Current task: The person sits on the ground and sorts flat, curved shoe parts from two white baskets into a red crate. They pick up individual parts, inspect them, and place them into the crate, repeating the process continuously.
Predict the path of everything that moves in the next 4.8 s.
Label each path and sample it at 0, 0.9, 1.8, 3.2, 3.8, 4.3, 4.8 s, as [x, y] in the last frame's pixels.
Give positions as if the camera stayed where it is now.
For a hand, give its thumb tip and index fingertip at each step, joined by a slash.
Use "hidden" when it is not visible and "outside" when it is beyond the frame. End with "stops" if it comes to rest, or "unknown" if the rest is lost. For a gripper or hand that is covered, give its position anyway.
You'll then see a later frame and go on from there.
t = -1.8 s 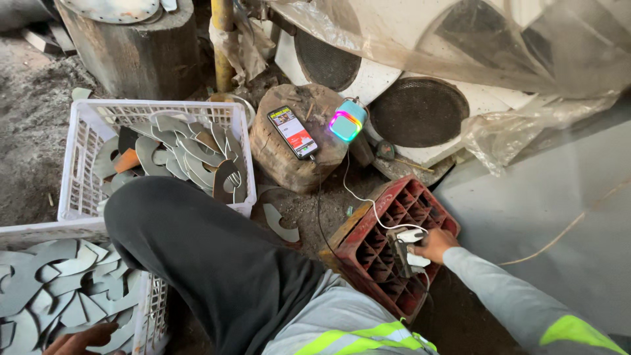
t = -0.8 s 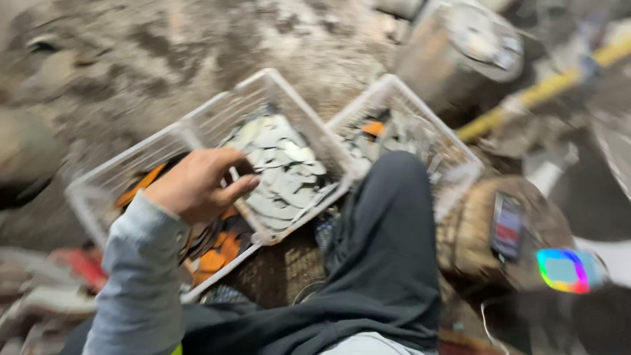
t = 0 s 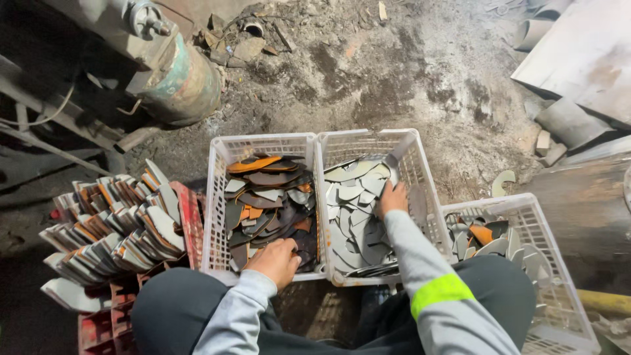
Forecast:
stack of curved grey shoe parts: [390, 177] [382, 237] [334, 231] [319, 205] [203, 186] [209, 186] [281, 205]
left hand: [298, 260]/[293, 251] [331, 240]/[343, 199] [343, 227]/[348, 244] [309, 204]/[314, 203] [176, 166]/[177, 150] [206, 168]/[199, 155] [271, 174]/[263, 170]
right hand: [379, 204]/[390, 181] [379, 238]/[370, 230] [348, 250]/[352, 232] [325, 230]/[327, 224] [254, 213]/[258, 215] [260, 211]/[266, 212] [328, 228]/[329, 217]

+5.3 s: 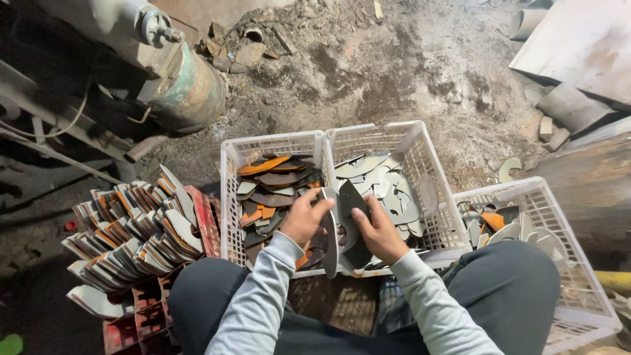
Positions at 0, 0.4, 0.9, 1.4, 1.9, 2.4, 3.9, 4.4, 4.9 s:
stack of curved grey shoe parts: [330, 229] [336, 211] [326, 205] [321, 219] [319, 211] [136, 244] [87, 303] [93, 299] [97, 294]
left hand: [331, 200]/[331, 194] [337, 194]/[335, 186] [311, 181]/[320, 176] [311, 182]/[322, 182] [316, 203]/[306, 198] [146, 251]/[138, 254] [110, 308]/[64, 307] [113, 283]/[47, 291] [332, 201]/[319, 183]
right hand: [352, 211]/[352, 207] [343, 233]/[348, 193] [336, 235]/[333, 204] [324, 251]/[324, 211] [325, 250]/[326, 212] [308, 255]/[310, 222] [325, 248]/[322, 238] [399, 190]/[399, 183] [390, 201]/[396, 198]

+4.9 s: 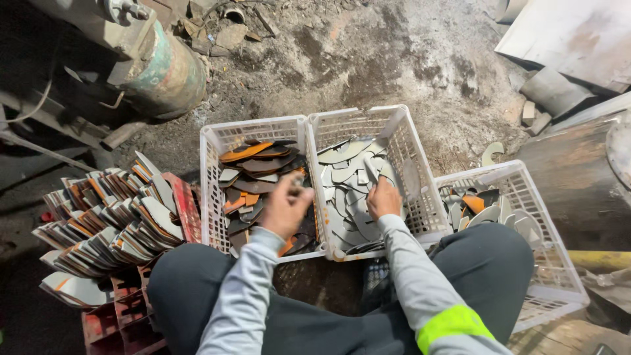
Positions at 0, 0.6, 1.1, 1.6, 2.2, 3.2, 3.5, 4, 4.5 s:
stack of curved grey and orange shoe parts: [373, 173] [271, 198] [278, 191] [283, 181] [204, 184] [282, 223] [296, 214] [296, 198] [291, 198]
left hand: [309, 190]/[296, 172] [266, 171]/[259, 159] [277, 170]/[271, 162] [277, 170]/[274, 162] [172, 160]/[174, 152] [291, 204]/[297, 193] [295, 188]/[300, 186] [278, 179]/[275, 173] [281, 177]/[277, 165]
right hand: [371, 189]/[376, 186] [339, 156]/[336, 150] [343, 187]/[349, 179] [301, 198]/[300, 186] [271, 192]/[272, 183] [297, 175]/[297, 162] [305, 229]/[308, 194] [314, 205]/[314, 205] [307, 214]/[301, 187]

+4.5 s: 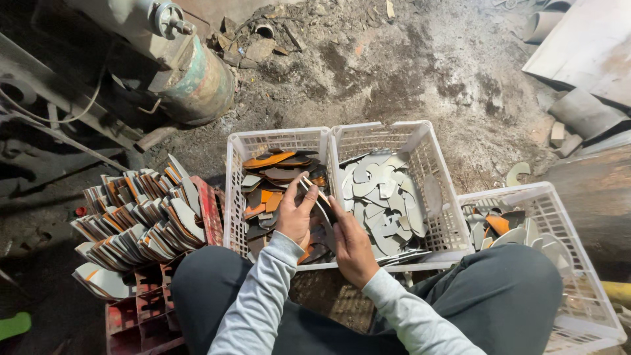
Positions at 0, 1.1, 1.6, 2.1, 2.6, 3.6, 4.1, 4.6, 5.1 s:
stack of curved grey and orange shoe parts: [321, 209] [315, 210] [327, 210] [336, 211] [340, 208] [317, 204] [325, 206] [322, 208] [297, 208]
left hand: [313, 188]/[309, 175] [305, 185]/[306, 172] [314, 189]/[313, 185] [312, 190]/[310, 190] [292, 185]/[300, 188] [301, 183]/[315, 167] [324, 196]/[325, 173] [322, 193]/[318, 176] [291, 204]/[283, 199]
right hand: [337, 227]/[333, 199] [332, 236]/[327, 211] [344, 223]/[344, 214] [375, 202]/[370, 200] [364, 210]/[360, 201] [328, 243]/[320, 213] [329, 245]/[330, 211] [328, 244]/[328, 211] [311, 249]/[308, 217]

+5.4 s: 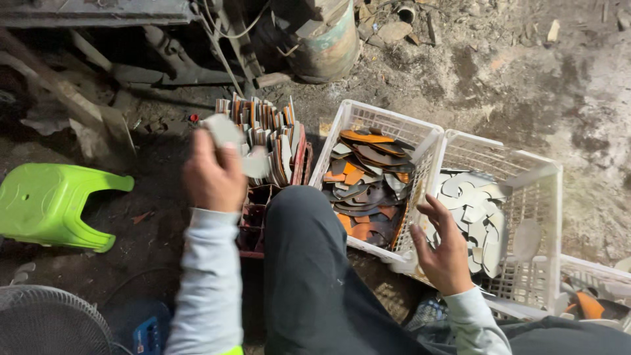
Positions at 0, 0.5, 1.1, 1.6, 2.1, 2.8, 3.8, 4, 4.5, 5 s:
stack of curved grey and orange shoe parts: [235, 146] [212, 159] [211, 154] [222, 175] stops
stack of curved grey shoe parts: hidden hidden hidden hidden hidden hidden [492, 211] [507, 209] [434, 188] [392, 208]
left hand: [230, 145]/[225, 138] [213, 165]/[203, 155] [214, 162]/[204, 149] [210, 169]/[198, 152] [224, 183]/[205, 156] [340, 114]/[332, 104] [433, 231]/[433, 213] [420, 235]/[419, 214] [380, 216]/[377, 201] [386, 208]/[391, 208]
right hand: [411, 227]/[429, 195] [405, 231]/[408, 213] [405, 234]/[404, 219] [404, 235]/[402, 222] [411, 239]/[409, 226] [472, 209]/[489, 216] [502, 219]/[511, 223] [518, 215]/[528, 220] [450, 208]/[445, 209] [393, 234]/[397, 230]

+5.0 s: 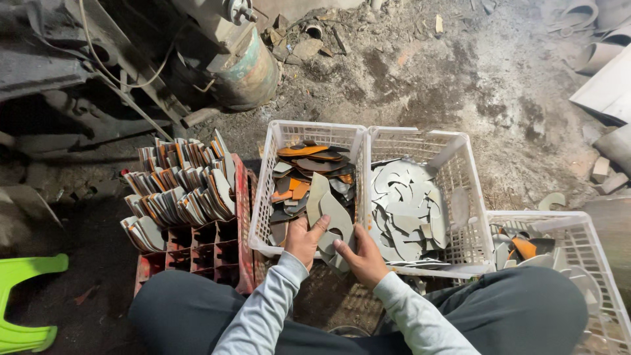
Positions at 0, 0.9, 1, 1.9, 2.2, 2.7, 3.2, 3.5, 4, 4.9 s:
stack of curved grey shoe parts: [330, 217] [342, 216] [341, 227] [432, 187] [410, 188] [404, 193] [361, 197] [350, 201] [346, 218] [330, 216]
curved orange shoe part: hidden hidden hidden hidden hidden hidden [335, 227] [337, 221] [326, 221] [327, 217]
left hand: [324, 218]/[330, 217] [332, 228]/[340, 225] [328, 224]/[335, 221] [306, 207]/[303, 205] [287, 225]/[286, 226] [287, 226]/[285, 224] [316, 206]/[320, 209] [329, 211]/[331, 207] [315, 204]/[322, 209] [316, 207]/[322, 201]
right hand: [338, 242]/[341, 236] [343, 234]/[349, 209] [350, 230]/[352, 211] [446, 196]/[438, 182] [428, 197]/[417, 186] [422, 199]/[413, 190] [370, 218]/[370, 200] [359, 221]/[359, 209] [354, 227]/[358, 224] [347, 232]/[335, 216]

